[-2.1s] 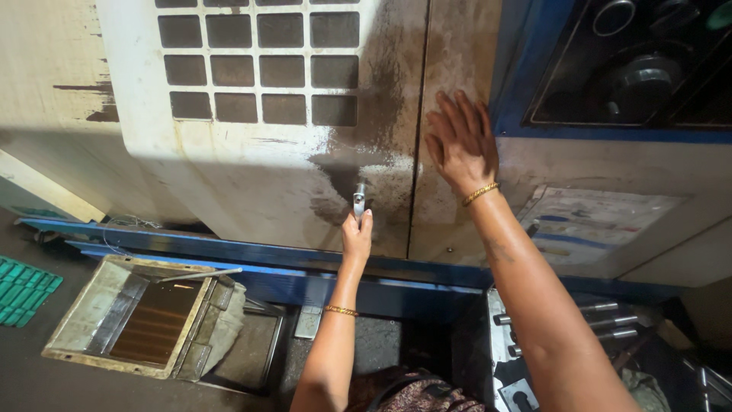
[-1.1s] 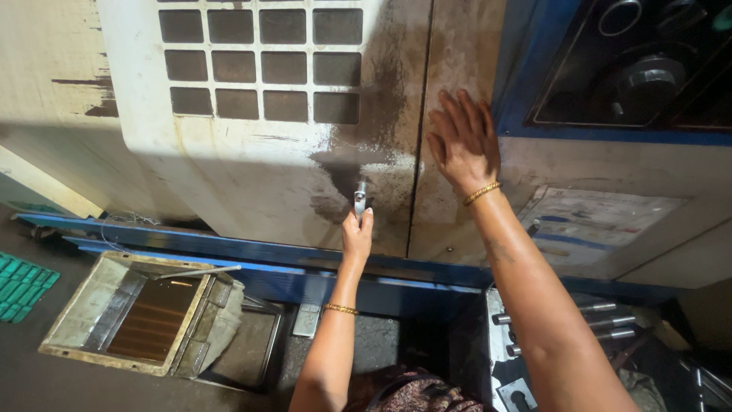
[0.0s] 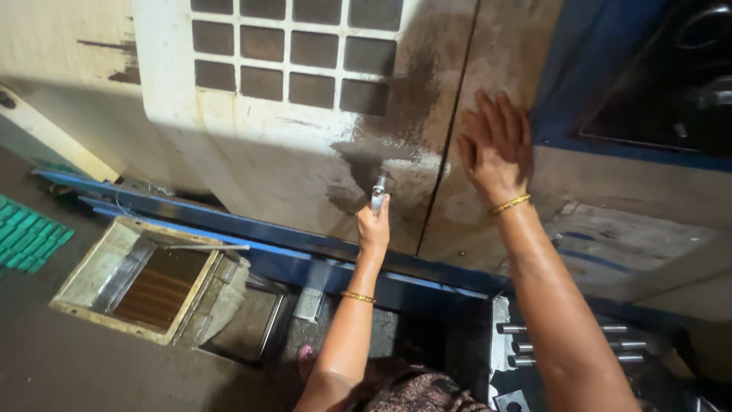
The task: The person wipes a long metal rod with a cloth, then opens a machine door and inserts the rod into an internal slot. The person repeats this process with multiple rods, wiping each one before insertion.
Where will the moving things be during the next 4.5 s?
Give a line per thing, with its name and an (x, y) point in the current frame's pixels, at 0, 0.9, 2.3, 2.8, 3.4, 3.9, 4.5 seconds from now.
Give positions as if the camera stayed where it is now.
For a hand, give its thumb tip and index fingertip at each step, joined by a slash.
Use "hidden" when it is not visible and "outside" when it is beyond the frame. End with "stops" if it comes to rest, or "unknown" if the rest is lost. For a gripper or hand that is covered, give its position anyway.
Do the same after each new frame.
white sliding machine door with grid window: (286, 88) (258, 119) (227, 143) (217, 130) (215, 119) (217, 112) (222, 101)
left hand: (387, 197)/(385, 209) (354, 191)/(355, 197) (293, 188)/(296, 194) (292, 191)/(296, 197) (295, 200)/(296, 204) (298, 192)/(300, 202) (309, 198)/(312, 203)
right hand: (463, 137)/(468, 114) (482, 146)/(487, 131) (571, 195)/(570, 190) (571, 193)/(569, 189) (578, 191)/(575, 187) (582, 190)/(577, 185) (574, 171)/(574, 157)

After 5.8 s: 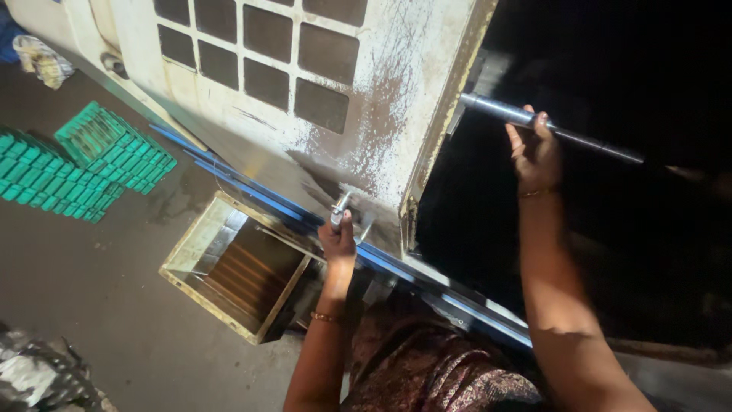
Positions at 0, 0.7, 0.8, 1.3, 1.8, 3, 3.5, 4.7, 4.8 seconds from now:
white sliding machine door with grid window: (274, 92) (304, 82) (310, 80) (306, 50) (288, 141) (356, 190) stops
shiny machined metal rod: (551, 128) (527, 220) (525, 253) (514, 390) outside outside outside outside outside
left hand: (347, 213)/(349, 228) (372, 215)/(373, 222) (374, 214)/(375, 221) (367, 202)/(361, 220) (321, 209)/(316, 228) (374, 268)/(361, 257) outside outside outside
right hand: (544, 114)/(538, 111) (545, 212)/(543, 203) (532, 228)/(528, 218) (505, 379)/(510, 365) outside outside outside outside outside

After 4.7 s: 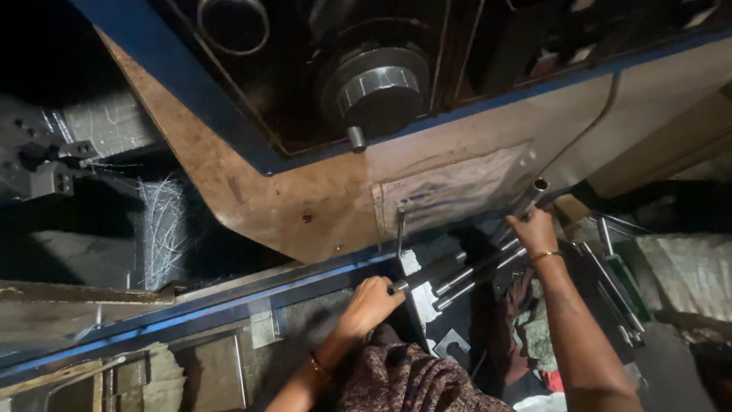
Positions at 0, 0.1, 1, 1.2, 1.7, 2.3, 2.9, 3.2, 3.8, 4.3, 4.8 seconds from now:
dark metal rod with bright ends: (427, 272) (425, 280) (427, 282) (427, 282) (426, 279) (431, 272) (418, 271) (427, 270) (423, 277) (373, 276) (323, 306)
grey-green cloth rag: (538, 338) (538, 338) (538, 338) (538, 338) (538, 338) (546, 325) (547, 319) (546, 333) (521, 341) (521, 341) hidden
left hand: (402, 296)/(392, 294) (401, 298)/(390, 298) (410, 307)/(396, 303) (411, 307)/(398, 302) (411, 302)/(395, 298) (421, 289)/(407, 285) (426, 285)/(406, 283) (427, 290)/(406, 289) (394, 307)/(387, 316) (304, 348)/(304, 332) (209, 379)/(197, 357)
right hand: (510, 218)/(519, 211) (507, 219)/(516, 212) (502, 215)/(527, 203) (502, 214)/(530, 202) (514, 276)/(551, 256) (523, 314)/(536, 317) (521, 307)/(540, 303) (505, 314)/(531, 305) (429, 266)/(413, 270) (343, 311)/(343, 293) (290, 339)/(289, 333)

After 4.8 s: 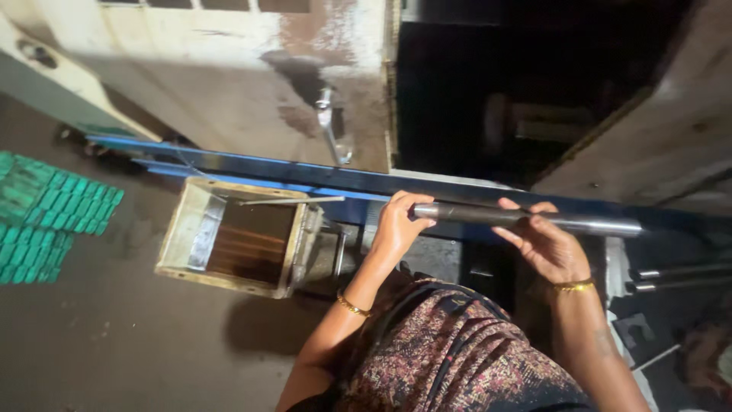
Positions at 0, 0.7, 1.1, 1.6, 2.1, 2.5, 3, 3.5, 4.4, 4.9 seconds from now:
white sliding machine door with grid window: (229, 63) (229, 63) (259, 16) (238, 20) (253, 3) outside (248, 2) (251, 2) (238, 42) (249, 66)
dark metal rod with bright ends: (524, 219) (638, 113) (583, 28) outside outside outside outside outside outside outside
left hand: (433, 223)/(431, 200) (393, 168)/(390, 152) (365, 132)/(340, 105) (338, 149)/(332, 128) (343, 146)/(338, 131) (339, 143)/(337, 133) (339, 148)/(337, 135) (345, 145)/(338, 129) (334, 131)/(331, 104) (334, 133)/(333, 104)
right hand: (533, 219)/(536, 213) (598, 124)/(617, 112) (560, 55)/(575, 41) (526, 19)/(530, 5) (529, 20)/(529, 13) (523, 21)/(523, 16) (518, 23)/(519, 18) (520, 26)/(519, 18) (684, 16)/(684, 2) outside

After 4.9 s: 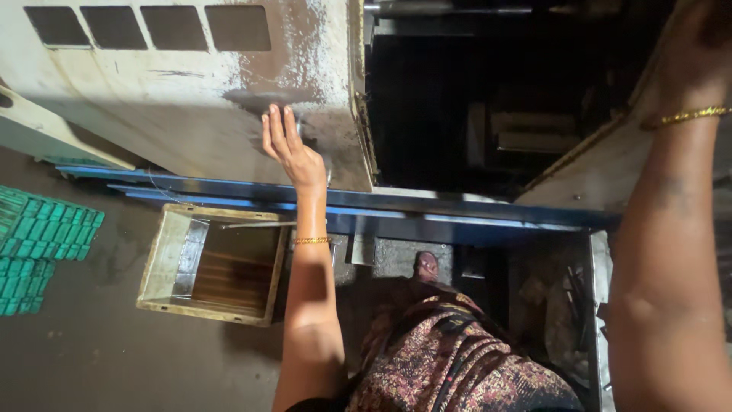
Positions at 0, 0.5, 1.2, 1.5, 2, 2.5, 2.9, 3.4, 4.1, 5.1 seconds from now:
white sliding machine door with grid window: (189, 69) (183, 63) (174, 49) (171, 46) (164, 41) (169, 45) (164, 48) (155, 39) (157, 26) (166, 10)
left hand: (293, 137)/(287, 107) (289, 135)/(284, 105) (283, 129)/(279, 98) (280, 130)/(276, 99) (275, 128)/(271, 97) (278, 129)/(274, 97) (273, 127)/(269, 99) (271, 128)/(260, 108) (275, 132)/(264, 111) (292, 134)/(281, 112)

